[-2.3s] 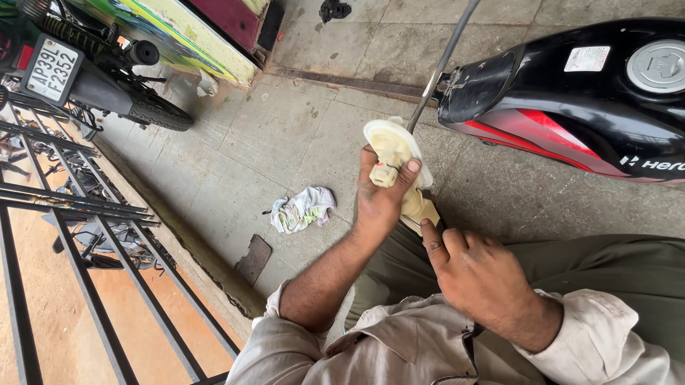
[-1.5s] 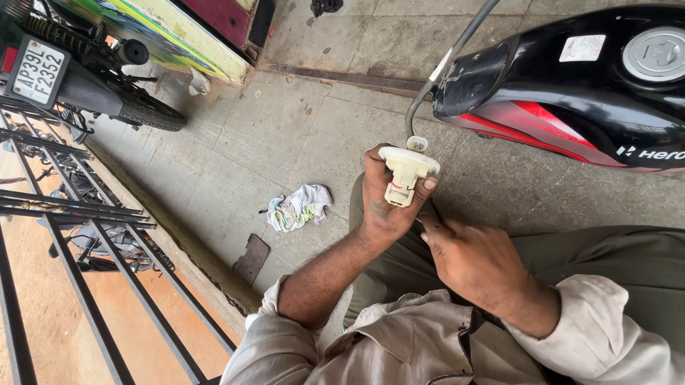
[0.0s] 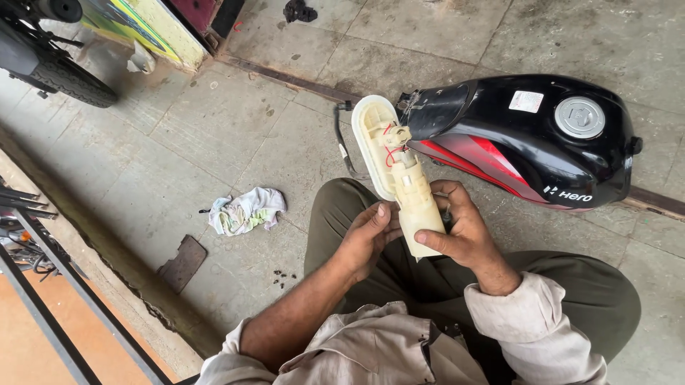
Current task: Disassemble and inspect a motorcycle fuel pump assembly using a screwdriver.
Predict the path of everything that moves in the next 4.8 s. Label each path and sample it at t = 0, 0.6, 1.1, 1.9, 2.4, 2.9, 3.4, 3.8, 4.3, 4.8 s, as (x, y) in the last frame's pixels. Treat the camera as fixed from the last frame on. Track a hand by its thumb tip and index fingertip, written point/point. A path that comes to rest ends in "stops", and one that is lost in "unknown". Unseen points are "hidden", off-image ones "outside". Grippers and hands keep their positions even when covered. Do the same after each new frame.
cream plastic fuel pump assembly with hose: (398, 163) (346, 205) (232, 250) (209, 339) (208, 332) (224, 330) (214, 328) (219, 381) outside (251, 381)
cream plastic strainer cover: (422, 227) (362, 275) (292, 283) (254, 284) (273, 285) (269, 271) (266, 277) (254, 287) (242, 301) (255, 281)
green-handled screwdriver: hidden hidden (356, 300) (301, 291) (316, 304) (319, 300) (319, 307) (297, 315) (317, 332) (314, 328)
left hand: (382, 206)/(406, 203) (326, 221)/(371, 213) (253, 279)/(262, 219) (250, 379)/(216, 301) (257, 334)/(223, 295) (266, 321)/(228, 293) (255, 328)/(221, 291) (269, 350)/(210, 345) (255, 380)/(198, 365) (275, 349)/(234, 350)
right hand: (418, 235)/(428, 191) (372, 285)/(386, 241) (359, 322)/(356, 276) (310, 324)/(308, 286) (325, 316)/(309, 289) (326, 318)/(313, 295) (316, 329)/(317, 300) (302, 350)/(306, 314) (323, 352)/(313, 320) (313, 345)/(315, 291)

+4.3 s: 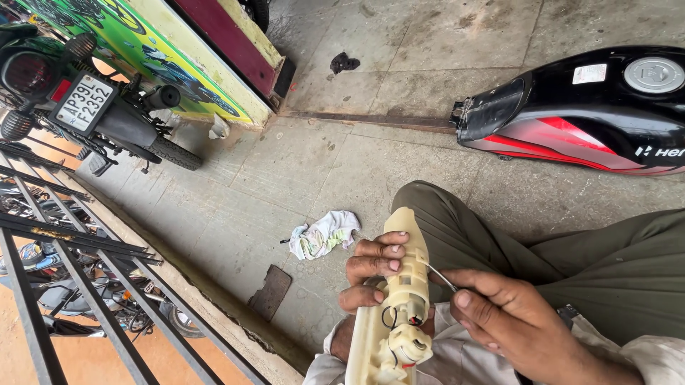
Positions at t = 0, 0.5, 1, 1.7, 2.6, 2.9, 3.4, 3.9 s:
cream plastic fuel pump assembly with hose: (397, 321) (421, 314) (394, 311) (377, 317) (380, 207) (414, 198) (431, 188) (437, 181)
cream plastic strainer cover: (407, 232) (404, 224) (418, 226) (421, 235) (445, 247) (465, 243) (474, 235) (486, 236)
green-handled screwdriver: (449, 284) (450, 277) (450, 268) (446, 272) (510, 226) (491, 237) (495, 217) (506, 222)
left hand: (433, 301)/(381, 293) (433, 284)/(400, 287) (442, 300)/(386, 279) (432, 302)/(379, 276) (380, 223)/(400, 195) (407, 221)/(439, 192) (443, 203)/(446, 174) (441, 195)/(452, 174)
right hand: (464, 297)/(440, 279) (452, 293)/(439, 246) (455, 291)/(441, 252) (450, 293)/(438, 251) (487, 236)/(497, 228) (449, 263)/(489, 218) (462, 259)/(485, 200) (472, 260)/(491, 208)

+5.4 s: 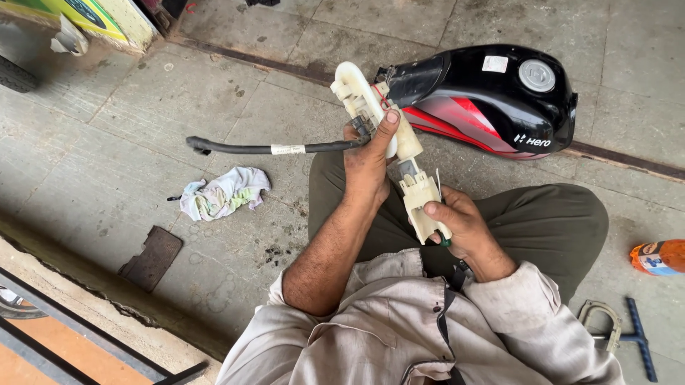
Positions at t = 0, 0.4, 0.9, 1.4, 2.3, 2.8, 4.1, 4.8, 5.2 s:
cream plastic fuel pump assembly with hose: (375, 115) (361, 124) (338, 127) (357, 134) (349, 143) (340, 140) (316, 155) (348, 156) (350, 155)
cream plastic strainer cover: (425, 207) (433, 219) (451, 214) (472, 221) hidden hidden (640, 270) (588, 248) (572, 244)
green-handled screwdriver: (442, 222) (450, 237) (466, 245) (485, 245) hidden hidden hidden hidden hidden
left hand: (392, 120)/(374, 114) (371, 117)/(352, 112) (343, 116)/(336, 112) (355, 124)/(357, 120) (318, 144)/(357, 117) (302, 137)/(350, 116) (283, 154)/(327, 148) (312, 145)/(356, 130) (314, 147)/(361, 133)
right hand: (427, 206)/(416, 203) (440, 215)/(420, 213) (477, 198)/(427, 202) (492, 214)/(452, 202) unknown

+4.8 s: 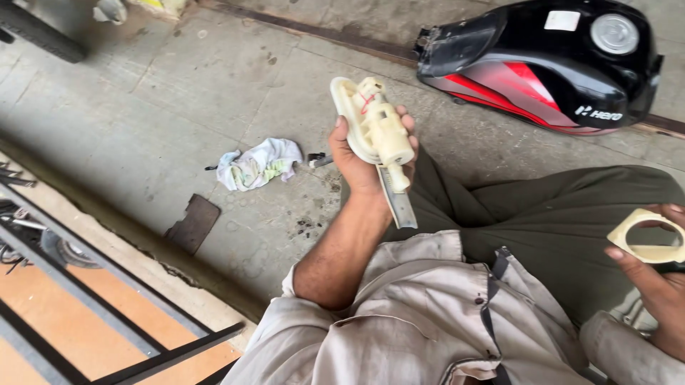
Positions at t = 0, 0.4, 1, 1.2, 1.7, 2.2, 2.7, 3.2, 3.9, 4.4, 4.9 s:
cream plastic fuel pump assembly with hose: (375, 128) (378, 128) (380, 125) (377, 125) (384, 124) (385, 124) (391, 123) (368, 130) (373, 129) (371, 130) (363, 134)
cream plastic strainer cover: (649, 237) (628, 231) (618, 230) (605, 227) (562, 213) (536, 220) (550, 213) outside outside outside outside
green-handled screwdriver: hidden hidden hidden (625, 253) (582, 240) (563, 239) (585, 237) outside outside outside outside
left hand: (337, 116)/(385, 99) (339, 119)/(390, 103) (340, 114)/(398, 102) (340, 114)/(393, 101) (346, 113)/(410, 108) (346, 117)/(399, 100) (349, 124)/(406, 97) (335, 127)/(372, 100) (341, 129)/(378, 104) (340, 131)/(375, 105) (334, 136)/(371, 116)
right hand: (611, 247)/(654, 225) (598, 244)/(640, 216) (591, 245)/(615, 229) (571, 244)/(593, 225) (543, 249)/(561, 207) (523, 255)/(537, 204) (533, 247)/(553, 194) outside outside (677, 229)/outside outside

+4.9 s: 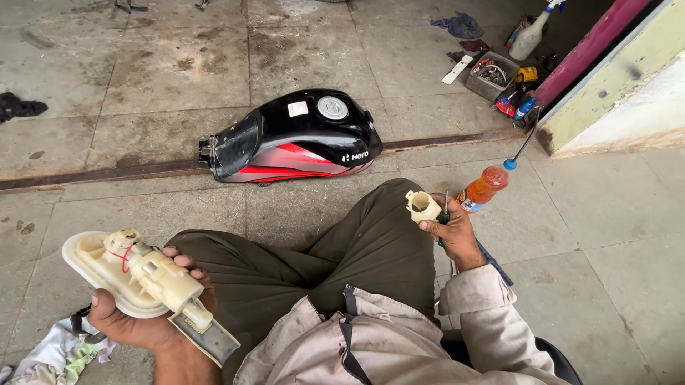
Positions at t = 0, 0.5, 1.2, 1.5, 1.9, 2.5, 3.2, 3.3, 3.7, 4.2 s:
cream plastic fuel pump assembly with hose: (144, 278) (144, 280) (149, 274) (148, 272) (150, 269) (154, 272) (157, 268) (152, 272) (159, 269) (220, 238)
cream plastic strainer cover: (423, 206) (425, 214) (440, 181) (435, 178) (428, 177) (407, 207) (398, 218) stops
green-handled screwdriver: (443, 217) (447, 196) (444, 213) (448, 200) (453, 191) (423, 207) (457, 214) (456, 217) (441, 232) (349, 258)
left hand: (102, 300)/(148, 255) (102, 300)/(138, 252) (107, 292)/(145, 245) (106, 294)/(142, 246) (108, 291)/(143, 243) (107, 292)/(146, 244) (109, 290)/(145, 239) (110, 290)/(145, 240) (115, 286)/(152, 234) (178, 245)/(228, 211)
right hand: (420, 224)/(427, 198) (415, 237)/(426, 192) (442, 204)/(437, 164) (437, 198)/(436, 167) (418, 195)/(436, 171) (403, 222)/(420, 197) (428, 214)/(451, 190) (427, 215)/(446, 192) (420, 223)/(419, 214) (319, 268)/(314, 257)

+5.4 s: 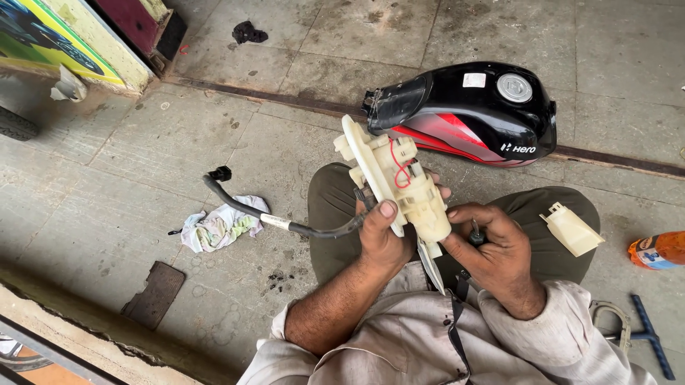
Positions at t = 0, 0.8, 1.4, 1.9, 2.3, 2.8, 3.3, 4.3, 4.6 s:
cream plastic fuel pump assembly with hose: (400, 184) (402, 213) (385, 192) (376, 183) (375, 182) (374, 184) (378, 184) (400, 168) (406, 171)
green-handled screwdriver: (475, 235) (468, 240) (464, 238) (458, 251) (442, 262) (444, 263) (442, 268) (432, 249) (438, 252)
left hand: (388, 206)/(413, 160) (416, 263)/(431, 192) (377, 216)/(398, 167) (345, 186)/(388, 160) (349, 193)/(388, 160) (337, 194)/(394, 138) (336, 190)/(402, 138) (365, 176)/(426, 169) (376, 183)/(430, 169)
right hand: (443, 237)/(455, 218) (445, 245)/(448, 226) (437, 238)/(444, 223) (426, 258)/(423, 234) (411, 277)/(416, 243) (409, 277)/(422, 250) (407, 277)/(420, 252) (453, 270)/(440, 242) (453, 274)/(443, 248)

